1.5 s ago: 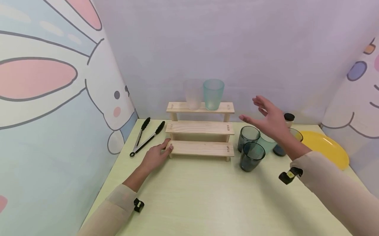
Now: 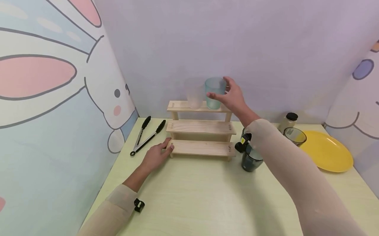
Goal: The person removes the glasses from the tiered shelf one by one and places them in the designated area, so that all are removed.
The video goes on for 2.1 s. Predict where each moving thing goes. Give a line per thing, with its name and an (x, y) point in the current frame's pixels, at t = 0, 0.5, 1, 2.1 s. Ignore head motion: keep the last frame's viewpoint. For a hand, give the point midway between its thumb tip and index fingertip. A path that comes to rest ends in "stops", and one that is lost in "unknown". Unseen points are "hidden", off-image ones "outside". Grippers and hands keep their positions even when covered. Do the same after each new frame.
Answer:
frosted teal glass: (214, 93) (215, 93) (214, 93) (225, 95)

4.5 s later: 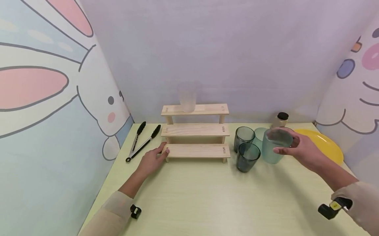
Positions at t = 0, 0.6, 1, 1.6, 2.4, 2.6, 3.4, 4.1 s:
frosted teal glass: (276, 145) (273, 156) (270, 160) stops
right hand: (277, 142) (275, 155) (272, 159) (271, 159) (278, 150) (278, 143) (253, 118) (233, 105)

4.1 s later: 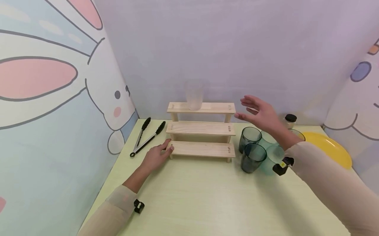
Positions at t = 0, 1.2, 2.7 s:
right hand: (241, 105) (202, 94) (191, 87)

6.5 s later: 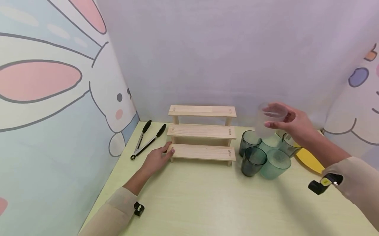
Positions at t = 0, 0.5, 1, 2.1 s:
frosted pale pink glass: (270, 121) (285, 131) (299, 141) (306, 158)
right hand: (269, 115) (285, 126) (302, 139) (308, 159)

